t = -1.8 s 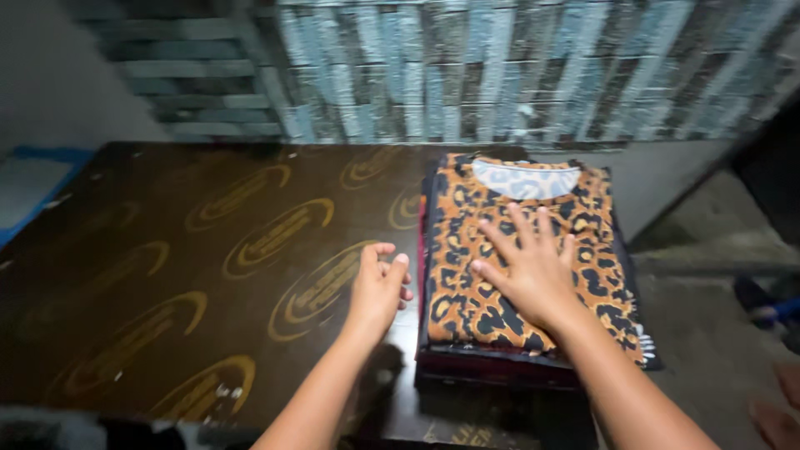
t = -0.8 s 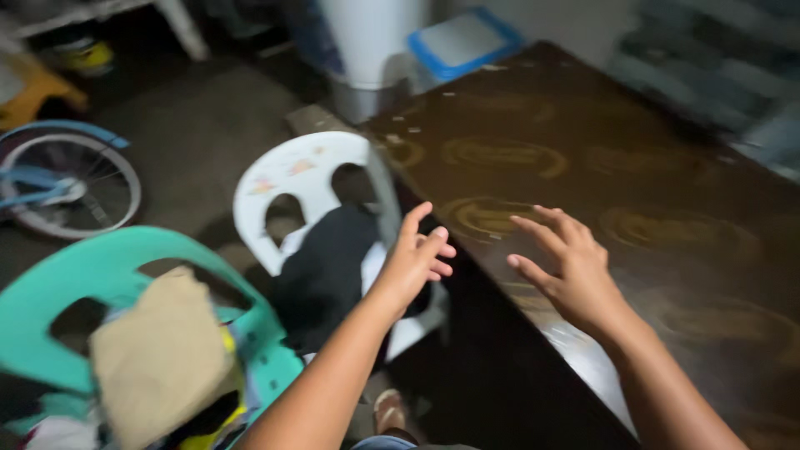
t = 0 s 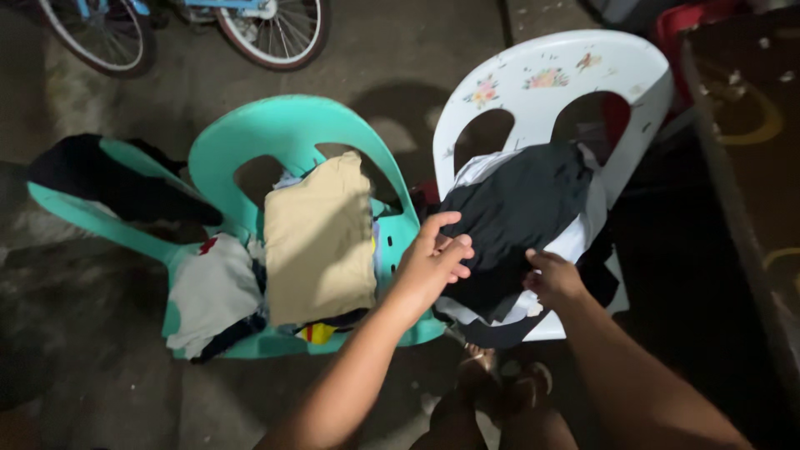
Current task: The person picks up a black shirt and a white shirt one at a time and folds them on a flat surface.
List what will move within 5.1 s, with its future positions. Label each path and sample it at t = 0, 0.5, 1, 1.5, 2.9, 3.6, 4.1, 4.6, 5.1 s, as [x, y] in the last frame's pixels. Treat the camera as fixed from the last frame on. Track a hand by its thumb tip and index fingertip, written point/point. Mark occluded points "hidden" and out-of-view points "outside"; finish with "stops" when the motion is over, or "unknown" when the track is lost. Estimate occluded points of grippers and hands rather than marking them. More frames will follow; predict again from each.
black T-shirt: [512, 222] [532, 218] outside outside outside outside outside outside outside
left hand: [466, 242]/[458, 220] [520, 277]/[494, 199] outside outside outside outside outside outside outside
right hand: [528, 253]/[527, 253] [624, 194]/[603, 213] unknown

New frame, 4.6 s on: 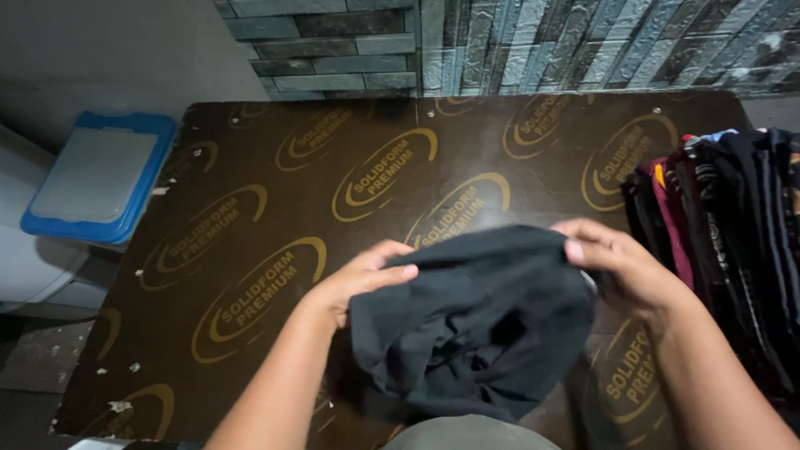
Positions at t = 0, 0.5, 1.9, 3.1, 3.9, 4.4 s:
black T-shirt: [472, 319] [457, 316] [450, 282] [454, 285] [449, 285] [461, 277]
left hand: [411, 275]/[418, 260] [412, 288]/[409, 288] [315, 249]/[321, 257] [412, 279]/[416, 291] [377, 274]/[389, 289] [376, 276]/[395, 282]
right hand: [566, 264]/[547, 250] [532, 295]/[533, 298] [611, 287]/[618, 280] [585, 307]/[589, 304] [569, 293]/[581, 300] [649, 229]/[645, 239]

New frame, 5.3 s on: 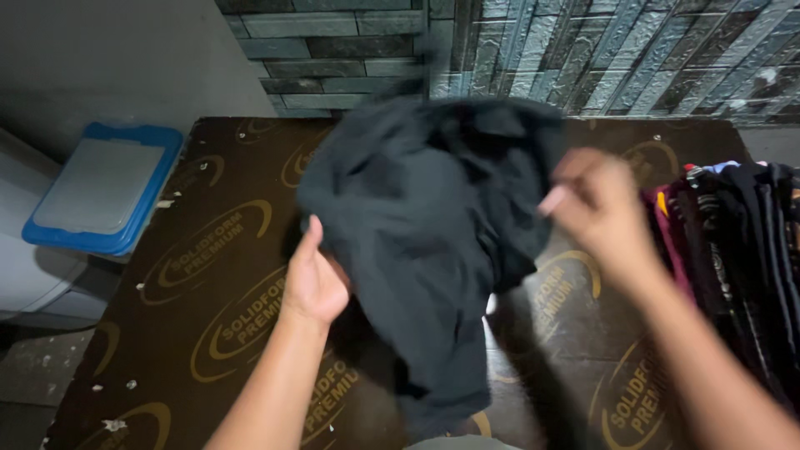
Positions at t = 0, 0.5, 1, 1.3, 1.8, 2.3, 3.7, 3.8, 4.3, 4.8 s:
black T-shirt: [431, 225] [416, 249] [421, 253] [423, 254] [417, 236] [385, 262] [426, 284] [426, 287] [429, 265] [420, 142]
left hand: [315, 214]/[359, 204] [384, 309]/[389, 290] [371, 312]/[367, 308] [387, 336]/[356, 297] [347, 287]/[346, 269] [257, 297]/[260, 289] [305, 292]/[312, 302] [309, 312]/[316, 316] [293, 198]/[305, 206] [165, 98]/[188, 103]
right hand: [547, 204]/[564, 177] [518, 347]/[523, 339] [573, 312]/[576, 304] [562, 323]/[570, 295] [577, 290]/[579, 276] [447, 335]/[445, 340] [605, 284]/[601, 268] [601, 327]/[596, 317] [611, 227]/[605, 210] [775, 232]/[768, 214]

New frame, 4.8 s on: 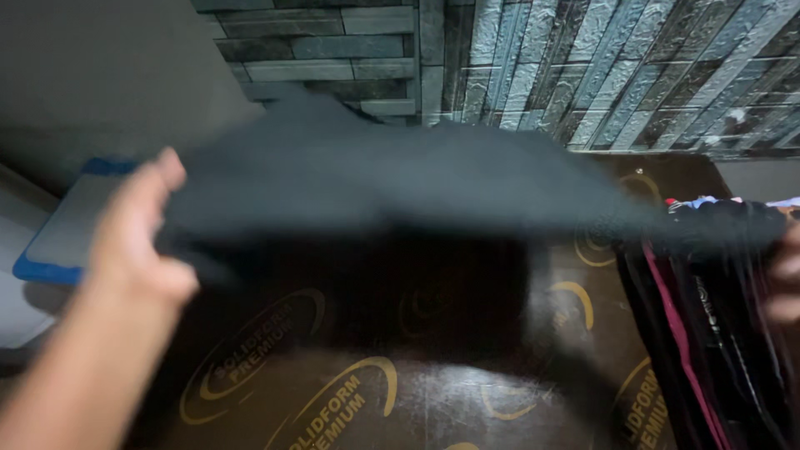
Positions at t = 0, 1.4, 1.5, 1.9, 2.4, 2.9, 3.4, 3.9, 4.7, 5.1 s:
black T-shirt: [412, 194] [427, 293] [407, 289] [399, 278] [416, 267] [458, 259] [456, 241] [452, 247] [450, 297] [452, 290]
left hand: [169, 163]/[190, 165] [314, 284]/[295, 280] [319, 277]/[306, 275] [311, 261]/[315, 258] [301, 238]/[299, 229] [374, 178]/[353, 168] [366, 160]/[359, 156] [390, 241]/[388, 222] [422, 413]/[417, 386] [394, 421]/[390, 397]
right hand: [753, 274]/[745, 257] [514, 265]/[528, 262] [445, 214]/[454, 203] [374, 181]/[388, 167] [453, 186]/[460, 176] [549, 191]/[554, 201] [588, 170]/[590, 170] [598, 239]/[594, 243] [606, 296]/[618, 304] [600, 351]/[621, 327]

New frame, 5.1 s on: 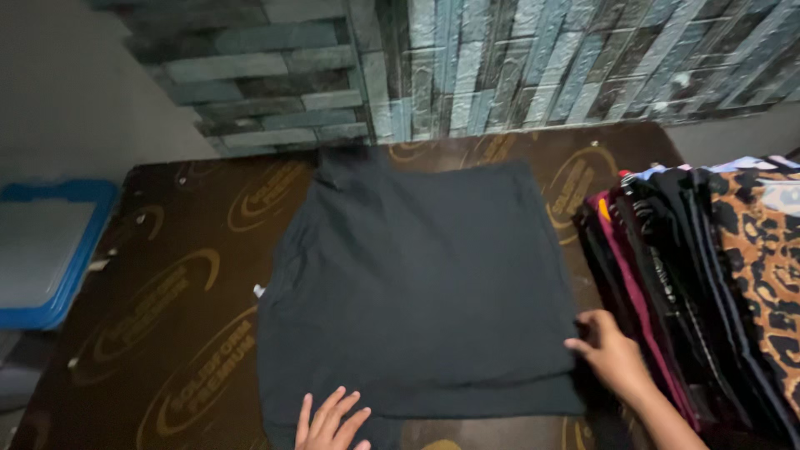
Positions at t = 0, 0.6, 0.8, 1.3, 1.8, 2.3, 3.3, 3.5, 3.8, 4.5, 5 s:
black T-shirt: [419, 294] [430, 315] [434, 315] [427, 316] [427, 316] [427, 316] [427, 316] [427, 316] [427, 316] [427, 316] [425, 326]
left hand: [366, 438]/[361, 413] [289, 417]/[267, 415] [292, 435]/[265, 429] [327, 397]/[317, 362] [304, 270]/[307, 257] [333, 244]/[328, 225] [337, 318]/[322, 282] [316, 331]/[300, 300] [298, 336]/[283, 307] outside/[304, 434] outside
right hand: [565, 342]/[583, 316] [578, 407]/[586, 363] [588, 417]/[594, 376] [511, 384]/[512, 345] [468, 286]/[470, 253] [477, 229]/[486, 203] [469, 290]/[470, 259] [500, 266]/[519, 239] [483, 349]/[482, 314] [542, 439]/[530, 393] outside/[564, 427]

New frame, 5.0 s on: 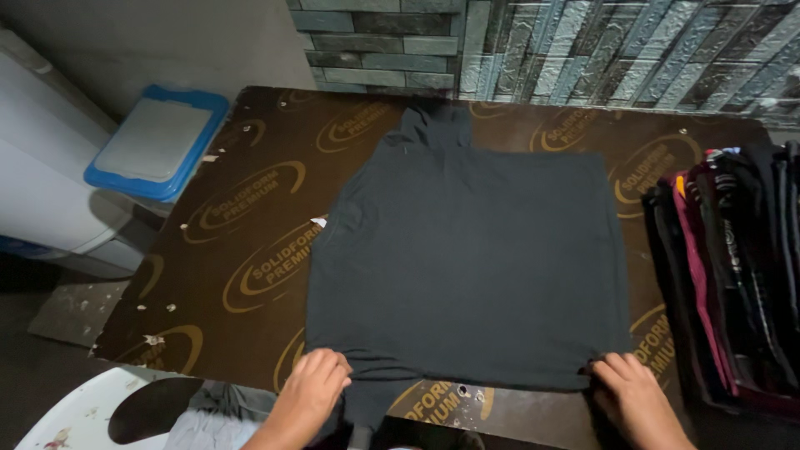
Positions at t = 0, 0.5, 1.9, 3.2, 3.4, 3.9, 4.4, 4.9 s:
black T-shirt: [465, 265] [473, 240] [476, 256] [463, 234] [463, 234] [462, 242] [469, 245] [462, 236]
left hand: [352, 382]/[353, 367] [349, 245]/[356, 244] [337, 249]/[326, 248] [386, 224]/[379, 203] [382, 235]/[372, 205] [364, 198]/[364, 181] [406, 135]/[387, 121] [381, 161]/[381, 150]
right hand: [597, 394]/[588, 364] [610, 278]/[604, 269] [613, 305]/[635, 318] [486, 248]/[490, 221] [516, 261]/[524, 228] [526, 226]/[533, 202] [587, 216]/[600, 204] [631, 247]/[633, 239]

